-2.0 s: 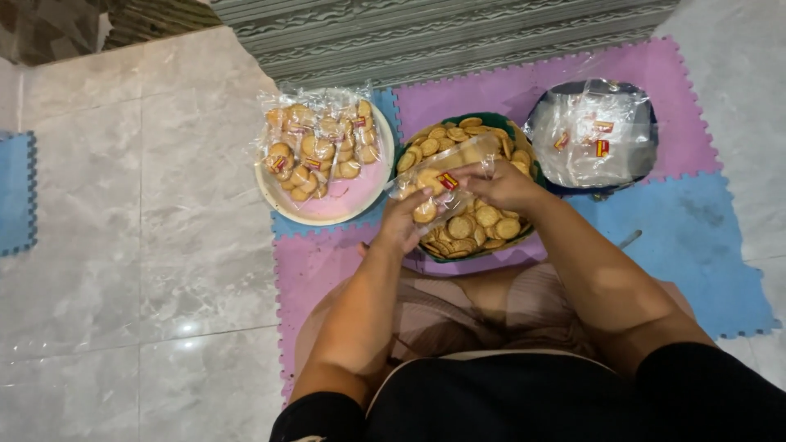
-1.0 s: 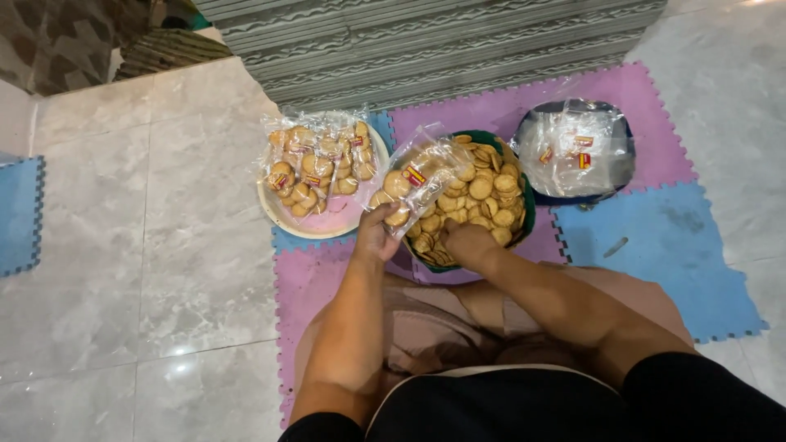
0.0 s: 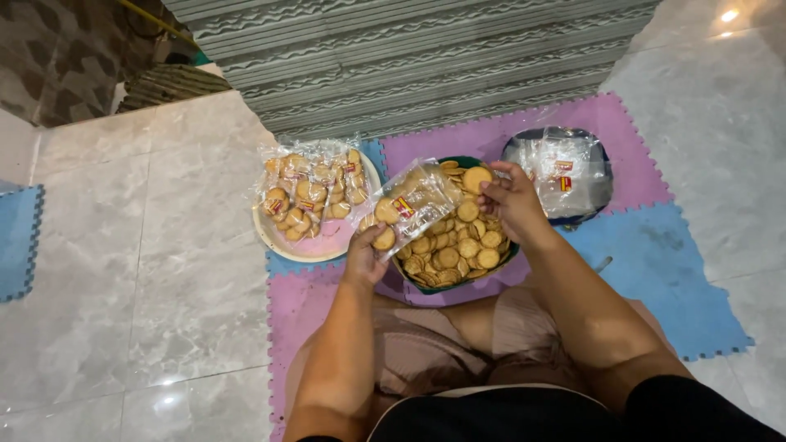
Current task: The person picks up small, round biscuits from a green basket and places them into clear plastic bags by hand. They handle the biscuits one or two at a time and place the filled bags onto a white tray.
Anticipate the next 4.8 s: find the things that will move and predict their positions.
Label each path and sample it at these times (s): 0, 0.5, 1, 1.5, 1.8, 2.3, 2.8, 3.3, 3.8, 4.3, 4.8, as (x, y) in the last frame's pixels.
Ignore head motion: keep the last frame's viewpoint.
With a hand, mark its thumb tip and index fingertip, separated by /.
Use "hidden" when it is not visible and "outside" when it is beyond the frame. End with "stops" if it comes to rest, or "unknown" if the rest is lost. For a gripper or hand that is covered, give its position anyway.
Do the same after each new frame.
clear plastic bag with red label: (410, 207) (420, 211) (424, 220) (422, 223) (425, 220) (423, 220) (417, 223) (425, 220) stops
small round biscuit: (476, 179) (467, 181) (444, 220) (434, 229) (427, 228) (424, 229) (409, 236) (414, 228) stops
left hand: (381, 229)/(379, 221) (389, 233)/(387, 224) (396, 233)/(392, 222) (403, 233)/(397, 222) (407, 233)/(401, 221) (401, 229)/(400, 225) (391, 229)/(392, 227) (403, 222)/(401, 219) (389, 213)/(407, 216) (396, 218)/(403, 222) (407, 228)/(408, 226)
right hand: (482, 183)/(490, 164) (473, 183)/(485, 172) (443, 218)/(438, 210) (440, 232)/(434, 217) (445, 233)/(441, 215) (443, 223)/(434, 212) (445, 237)/(427, 222) (453, 239)/(435, 211) (437, 232)/(424, 202) (446, 239)/(433, 219) (454, 238)/(428, 209)

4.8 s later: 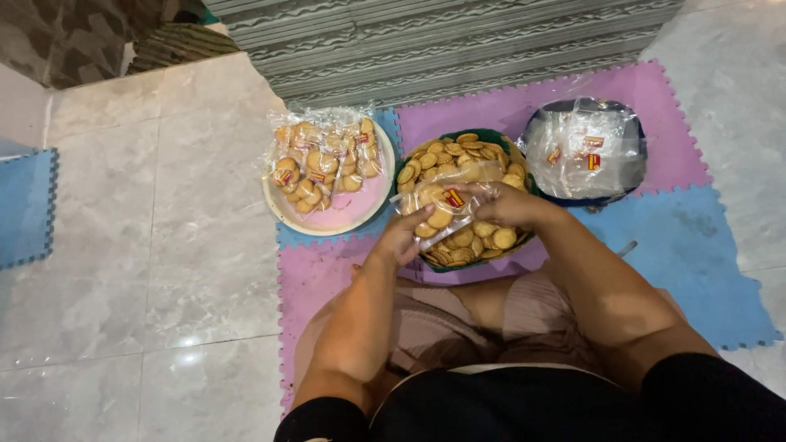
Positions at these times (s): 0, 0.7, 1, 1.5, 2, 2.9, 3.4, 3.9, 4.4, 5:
clear plastic bag with red label: (448, 200) (413, 185) (414, 187) (416, 192) (427, 195) (439, 206) (438, 208) (442, 210) (456, 228) (463, 239)
small round biscuit: (438, 215) (400, 204) (403, 207) (402, 210) (404, 218) (417, 221) (417, 224) (418, 224) hidden hidden
small round biscuit: hidden hidden hidden hidden (516, 155) (475, 181) (473, 191) (453, 197) (462, 216) (461, 232)
left hand: (429, 209)/(429, 207) (386, 199)/(391, 193) (388, 203)/(393, 195) (388, 203)/(395, 200) (391, 208)/(399, 204) (408, 213)/(411, 213) (408, 215)/(410, 210) (407, 215)/(412, 213) (411, 193)/(445, 213) (460, 257)/(460, 240)
right hand: (479, 222)/(453, 191) (485, 224)/(486, 214) (487, 232)/(479, 219) (487, 230)/(484, 222) (529, 151)/(528, 147) (484, 184)/(487, 164) (489, 195)/(486, 172) (490, 196)/(473, 194) (491, 226)/(471, 211) (478, 233)/(480, 222)

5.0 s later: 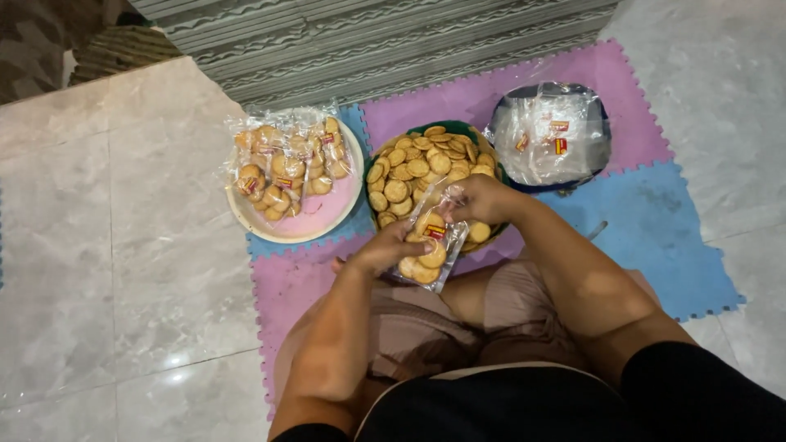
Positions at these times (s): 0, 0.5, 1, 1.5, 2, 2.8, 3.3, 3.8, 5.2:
clear plastic bag with red label: (432, 233) (410, 213) (386, 200) (400, 206) (416, 214) (425, 219) (427, 221) (428, 222) (430, 232)
small round biscuit: (430, 226) (396, 213) (371, 200) (390, 206) (405, 217) (410, 222) (413, 223) (413, 224) hidden
small round biscuit: hidden hidden hidden (462, 197) (467, 153) (458, 158) (460, 165) (454, 182) (440, 228)
left hand: (430, 251)/(430, 234) (399, 229)/(400, 215) (380, 210)/(377, 197) (402, 231)/(396, 210) (414, 241)/(411, 218) (418, 250)/(416, 226) (416, 251)/(417, 222) (416, 246)/(417, 225) (424, 246)/(427, 216)
right hand: (446, 227)/(448, 215) (459, 156)/(457, 139) (461, 225)/(470, 215) (472, 191)/(463, 179) (478, 155)/(476, 133) (463, 167)/(472, 141) (461, 172)/(462, 148) (451, 189)/(449, 176) (443, 228)/(446, 218)

